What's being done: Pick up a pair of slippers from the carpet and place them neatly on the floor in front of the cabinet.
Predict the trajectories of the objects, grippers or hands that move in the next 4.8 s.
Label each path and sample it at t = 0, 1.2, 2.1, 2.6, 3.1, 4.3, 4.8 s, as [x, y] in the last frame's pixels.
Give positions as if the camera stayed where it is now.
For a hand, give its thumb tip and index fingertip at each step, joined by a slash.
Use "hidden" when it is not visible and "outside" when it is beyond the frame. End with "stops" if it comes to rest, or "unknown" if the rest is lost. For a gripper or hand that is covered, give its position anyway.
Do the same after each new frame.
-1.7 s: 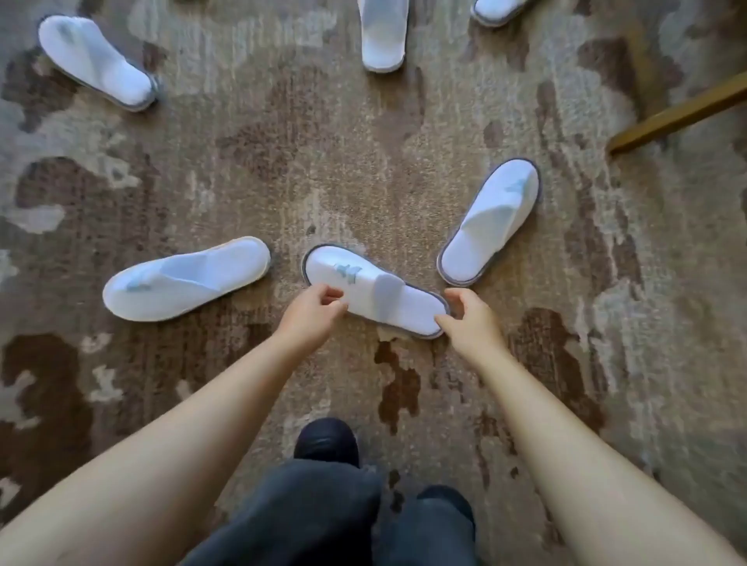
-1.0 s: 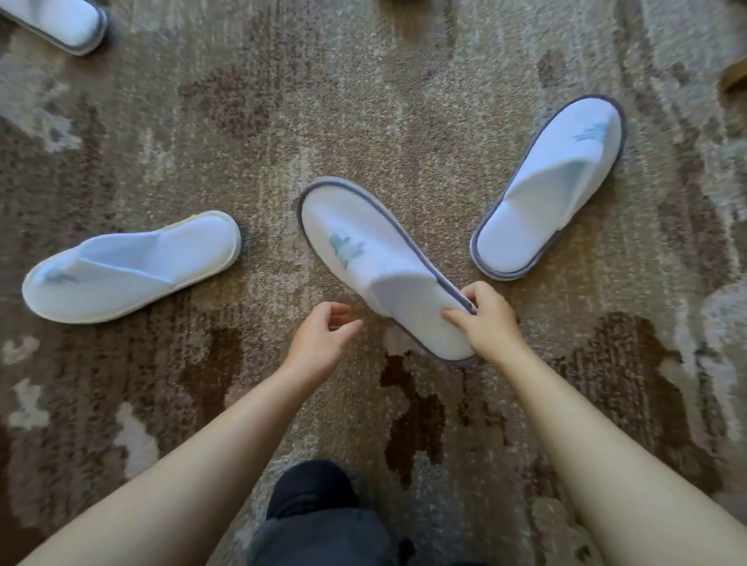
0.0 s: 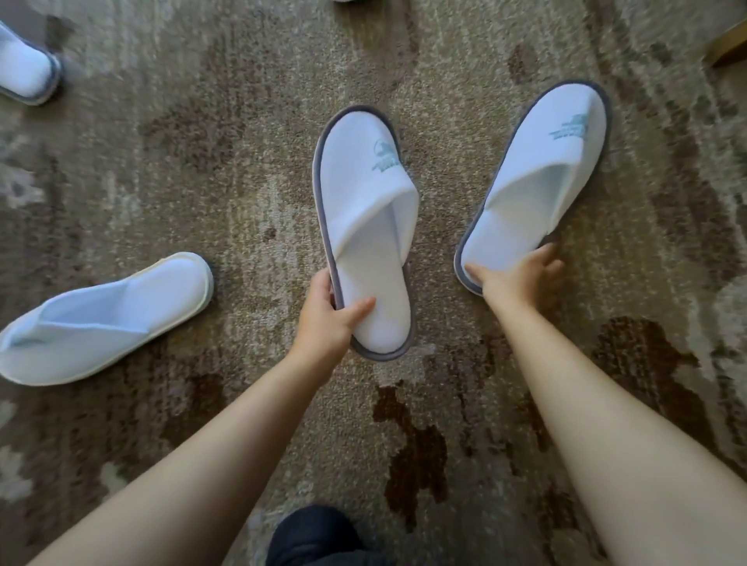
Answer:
white slipper with gray trim: [366, 233] hidden hidden hidden hidden outside outside
white slipper with gray trim: [535, 187] hidden hidden hidden hidden outside outside

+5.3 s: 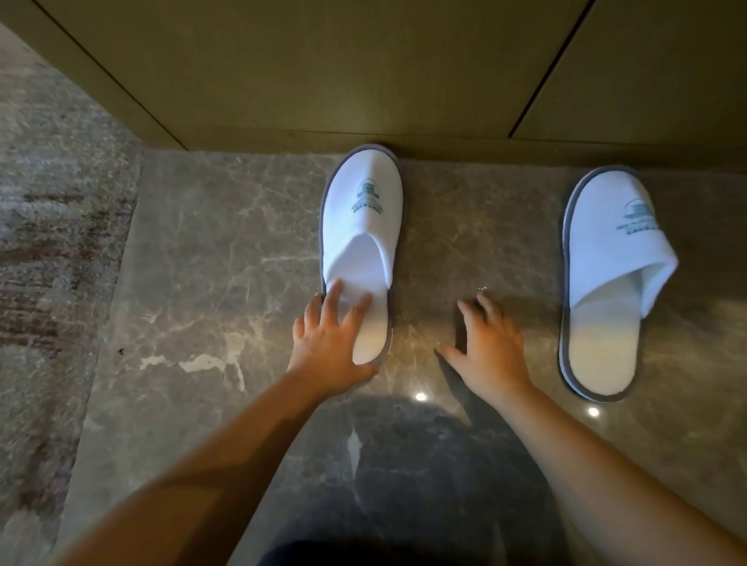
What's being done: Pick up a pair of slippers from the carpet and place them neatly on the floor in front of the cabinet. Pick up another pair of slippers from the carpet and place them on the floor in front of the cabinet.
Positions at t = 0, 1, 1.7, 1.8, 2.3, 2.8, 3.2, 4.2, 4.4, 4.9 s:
white slipper with gray trim: [362, 252] [358, 252] [360, 251] [359, 252] [347, 247] [347, 247] [347, 247] hidden hidden hidden
white slipper with gray trim: [613, 282] [500, 264] [482, 258] [483, 258] [497, 236] [497, 236] [497, 236] hidden hidden hidden
left hand: [377, 365]/[366, 290] [379, 366]/[379, 302] [379, 363]/[379, 302] [379, 363]/[379, 302] [365, 388]/[357, 329] unknown
right hand: [436, 338]/[459, 292] [463, 355]/[510, 307] [433, 350]/[495, 303] [433, 350]/[495, 303] [497, 340]/[501, 317] unknown

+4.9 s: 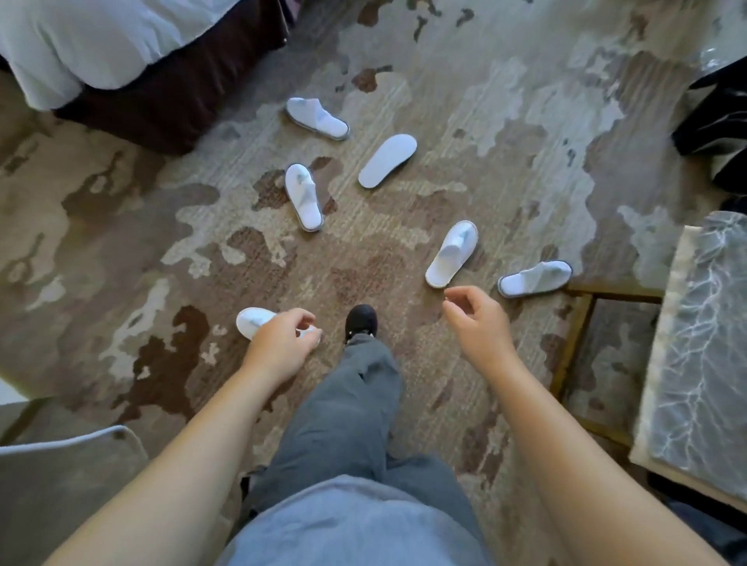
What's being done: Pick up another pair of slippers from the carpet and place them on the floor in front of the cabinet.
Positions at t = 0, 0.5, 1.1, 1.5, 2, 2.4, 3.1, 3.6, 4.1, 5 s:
white slipper with cream trim: [259, 323] [259, 323] [259, 323] [259, 323] [259, 323] [276, 333] [289, 312] [127, 342] outside hidden
white slipper with cream trim: [452, 253] [452, 253] [452, 255] [440, 247] [332, 257] [310, 296] [316, 281] [188, 296] outside outside
left hand: [317, 326]/[314, 315] [431, 222]/[427, 219] [419, 269]/[416, 259] [409, 267]/[403, 259] [311, 301]/[297, 300] [306, 336]/[276, 342] [300, 325]/[288, 327] [154, 364]/[134, 373] outside unknown
right hand: [444, 300]/[440, 290] [473, 245]/[482, 240] [440, 276]/[460, 271] [436, 266]/[444, 264] [347, 275]/[350, 270] [328, 308]/[329, 302] [330, 296]/[332, 289] [218, 304]/[219, 294] outside outside

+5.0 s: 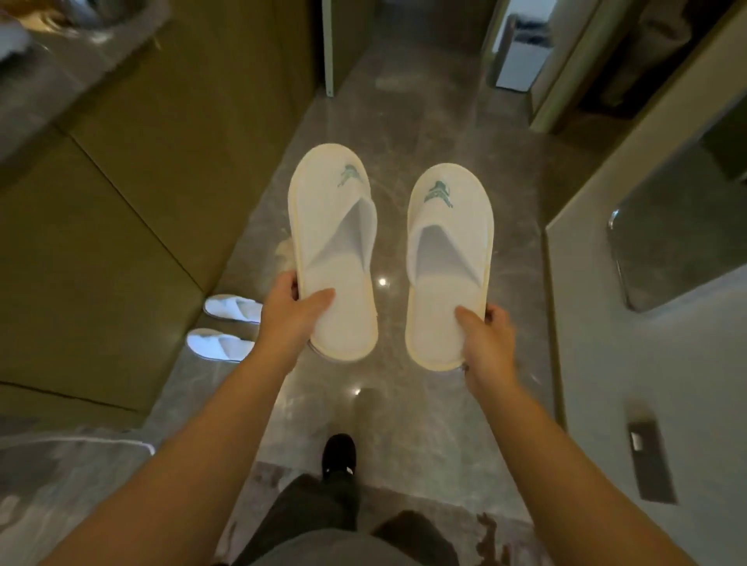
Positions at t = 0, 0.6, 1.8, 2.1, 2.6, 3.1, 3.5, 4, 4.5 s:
white slipper with cream trim: [334, 251] [314, 101] [276, 211] [283, 238] [276, 234] [271, 267] [267, 271] [262, 275] [256, 277]
white slipper with cream trim: [449, 266] [380, 108] [297, 200] [298, 224] stops
left hand: [330, 286]/[314, 274] [320, 120]/[311, 119] [282, 215]/[275, 220] [288, 244]/[282, 245] [284, 242]/[279, 243] [285, 286]/[269, 292] [285, 299]/[263, 302] [276, 310]/[260, 310] [277, 313]/[260, 311]
right hand: [457, 308]/[467, 300] [398, 107]/[400, 104] [306, 196]/[307, 196] [307, 223]/[308, 224] [290, 233]/[289, 232] [283, 267]/[281, 266] [287, 280]/[275, 263] [287, 288]/[273, 277] [281, 295]/[267, 280]

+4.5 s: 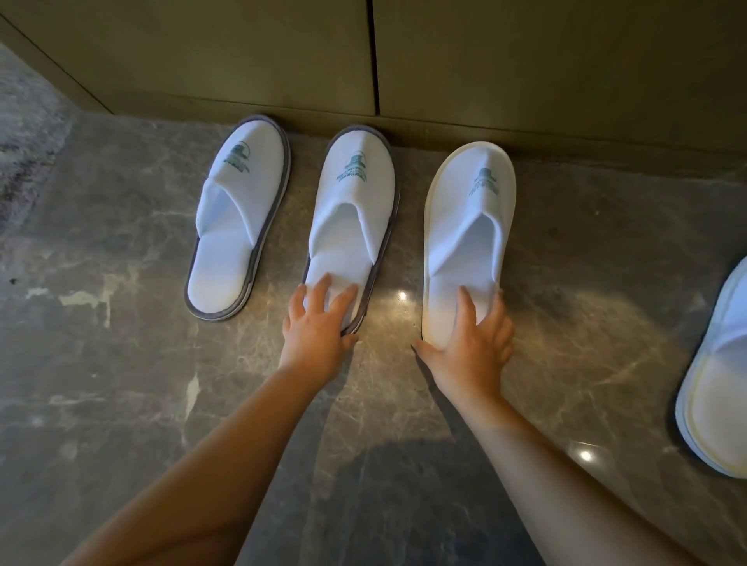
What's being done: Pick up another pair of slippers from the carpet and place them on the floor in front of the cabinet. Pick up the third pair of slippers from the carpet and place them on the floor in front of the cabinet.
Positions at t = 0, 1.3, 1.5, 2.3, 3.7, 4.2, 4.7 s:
white slipper with cream trim: [468, 245] [472, 229] stops
white slipper with cream trim: [719, 373] outside outside [605, 264] hidden hidden hidden
left hand: [351, 331]/[350, 282] [489, 364]/[495, 315] [488, 363]/[496, 315] [488, 363]/[484, 307] unknown
right hand: [412, 336]/[459, 282] [646, 411]/[731, 393] [653, 404]/[741, 389] [552, 358]/[599, 313] unknown

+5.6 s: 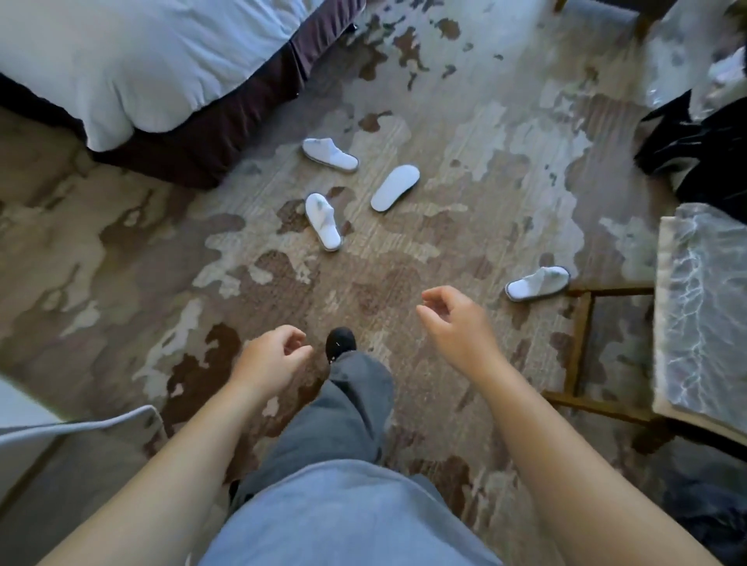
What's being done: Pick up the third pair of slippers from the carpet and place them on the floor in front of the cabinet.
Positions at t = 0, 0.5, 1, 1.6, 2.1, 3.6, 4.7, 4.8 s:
white slipper with gray trim: [323, 222] [323, 222] [323, 222] [326, 227] [315, 182] [254, 42] outside outside
white slipper with gray trim: [330, 154] [330, 154] [330, 154] [330, 154] [330, 154] [280, 16] [47, 544] outside
left hand: [310, 342]/[306, 334] [346, 124]/[342, 128] [335, 179]/[322, 180] [331, 232]/[310, 233] [310, 182]/[308, 183] [245, 46]/[247, 37] outside outside
right hand: [416, 303]/[417, 294] [424, 146]/[424, 148] [375, 152]/[376, 151] [351, 208]/[351, 203] [345, 168]/[346, 163] [311, 24]/[315, 19] [97, 440]/[89, 420] [38, 528]/[23, 512]

